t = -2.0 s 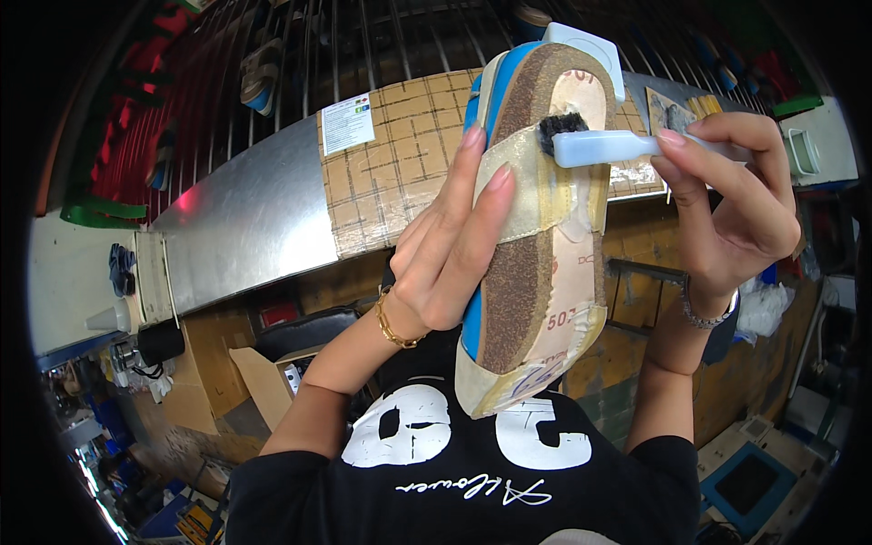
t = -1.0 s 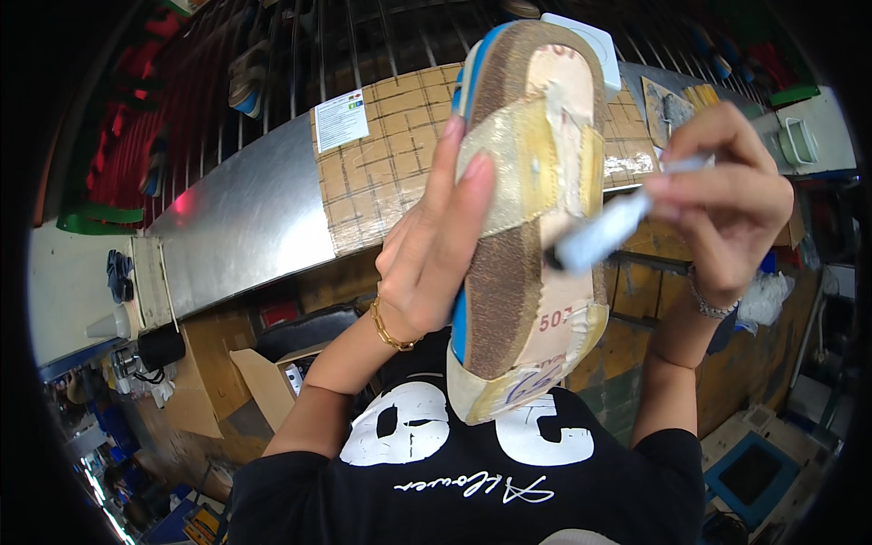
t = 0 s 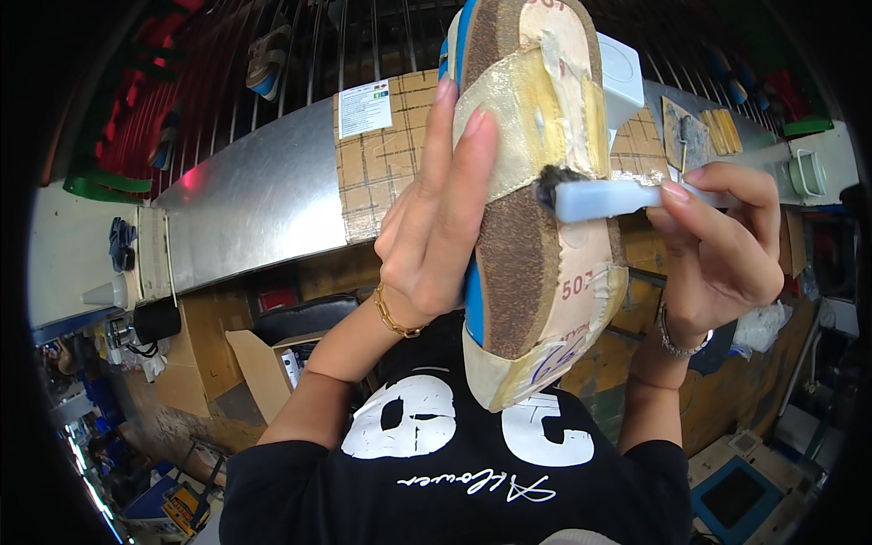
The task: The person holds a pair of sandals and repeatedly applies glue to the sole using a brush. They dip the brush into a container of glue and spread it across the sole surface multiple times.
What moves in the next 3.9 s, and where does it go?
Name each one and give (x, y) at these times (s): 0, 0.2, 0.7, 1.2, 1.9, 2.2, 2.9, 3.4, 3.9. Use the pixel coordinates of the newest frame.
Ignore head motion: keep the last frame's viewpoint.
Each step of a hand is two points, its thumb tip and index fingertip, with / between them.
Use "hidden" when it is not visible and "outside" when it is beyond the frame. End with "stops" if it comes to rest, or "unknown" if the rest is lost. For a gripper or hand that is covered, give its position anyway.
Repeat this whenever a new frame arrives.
cork sandal with gold straps on blue last: (534, 198) (533, 198) (518, 206) (529, 213) (509, 178) (511, 183) (516, 207) (503, 196) (494, 211)
white glue brush with black bristles: (627, 198) (625, 222) (595, 290) (596, 305) (580, 242) (590, 253) (595, 341) (575, 327) (582, 315)
left hand: (493, 167)/(477, 108) (483, 162)/(468, 93) (507, 170)/(434, 95) (521, 167)/(455, 90) (494, 137)/(408, 66) (493, 139)/(412, 60) (507, 167)/(438, 70) (486, 153)/(432, 69) (498, 159)/(464, 83)
right hand: (634, 204)/(660, 182) (634, 228)/(655, 198) (625, 292)/(619, 268) (625, 293)/(628, 265) (602, 251)/(612, 221) (604, 260)/(619, 236) (603, 326)/(609, 298) (595, 324)/(594, 306) (595, 314)/(599, 285)

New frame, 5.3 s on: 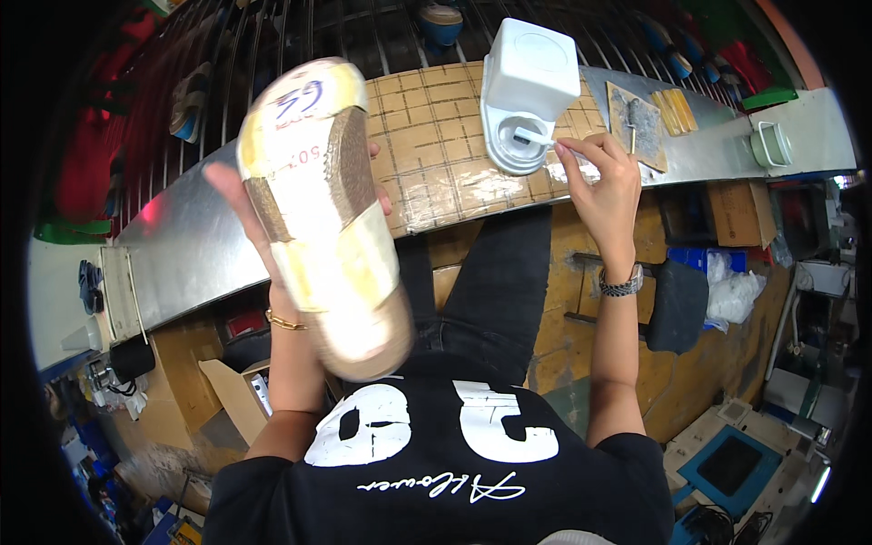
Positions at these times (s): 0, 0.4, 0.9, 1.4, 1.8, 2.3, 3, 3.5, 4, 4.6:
cork sandal with gold straps on blue last: (324, 218) (354, 212) (439, 214) (456, 224) (454, 225) (442, 233) (416, 228) (430, 237) (435, 247) (428, 243)
white glue brush with black bristles: (541, 139) (546, 157) (511, 187) (533, 158) (525, 217) (514, 236) (499, 220) (502, 187) (507, 243) (507, 279)
left hand: (208, 174)/(357, 115) (270, 163)/(364, 136) (352, 171)/(447, 156) (373, 241)/(465, 210) (359, 223)/(463, 193) (340, 166)/(462, 143) (289, 144)/(434, 115) (306, 145)/(451, 120) (306, 148)/(462, 127) (282, 141)/(451, 123)
right hand: (565, 150)/(568, 143) (560, 159)/(555, 167) (535, 190)/(542, 164) (566, 167)/(573, 142) (551, 212)/(553, 187) (547, 236)/(545, 203) (517, 216)/(520, 194) (523, 191)/(533, 170) (534, 236)/(533, 214) (540, 285)/(527, 245)

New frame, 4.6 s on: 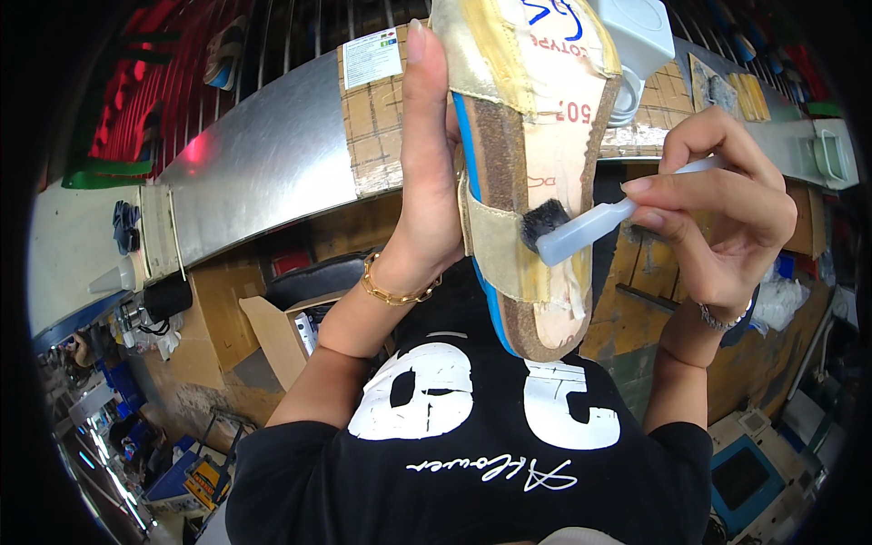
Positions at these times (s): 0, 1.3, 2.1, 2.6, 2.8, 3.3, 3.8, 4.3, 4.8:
cork sandal with gold straps on blue last: (531, 163) (442, 117) (418, 109) (444, 122) (467, 131) (504, 158) (492, 146) (479, 134) (440, 123)
white glue brush with black bristles: (610, 217) (603, 211) (561, 253) (569, 277) (564, 268) (566, 275) (563, 260) (540, 274) (519, 107)
left hand: (376, 29)/(556, 48) (270, 80)/(399, 11) (243, 115)/(337, 24) (304, 48)/(432, 13) (340, 37)/(459, 11) (425, 19)/(539, 44) unknown
right hand: (642, 228)/(637, 181) (621, 211)/(625, 185) (580, 260)/(588, 230) (584, 273)/(586, 244) (577, 263)/(583, 228) (579, 268)/(579, 238) (577, 256)/(575, 230) (568, 239)/(563, 218) (546, 112)/(539, 95)

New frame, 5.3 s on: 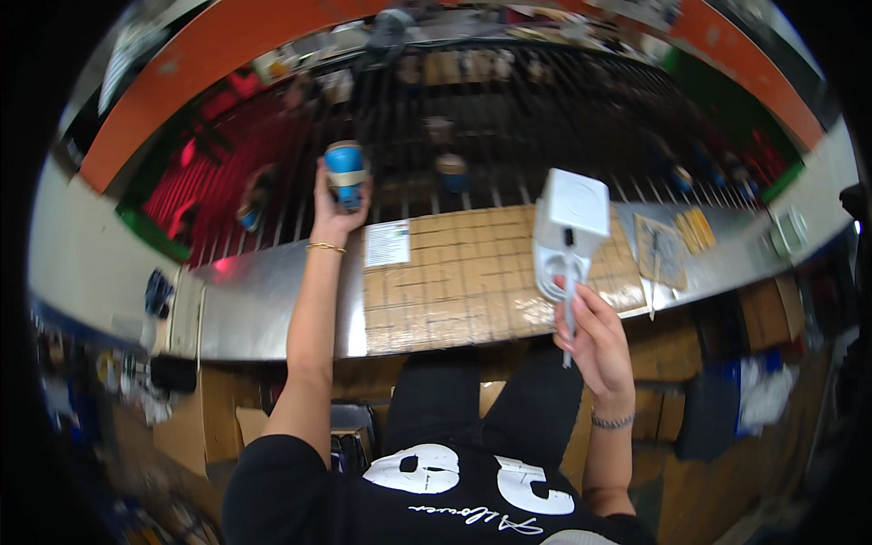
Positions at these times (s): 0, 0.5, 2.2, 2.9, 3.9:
cork sandal with gold straps on blue last: (346, 174) (360, 159) (349, 166) stops
white glue brush with black bristles: (568, 307) (615, 294) (662, 290) (625, 295) (590, 285)
left hand: (318, 161)/(359, 169) (342, 157)/(361, 159) (440, 241)/(389, 191) (447, 211)/(407, 179) (385, 250)/(347, 205)
right hand: (576, 300)/(555, 280) (622, 303)/(601, 284) (667, 294)/(664, 285) (630, 299)/(633, 291) (600, 295)/(600, 275)

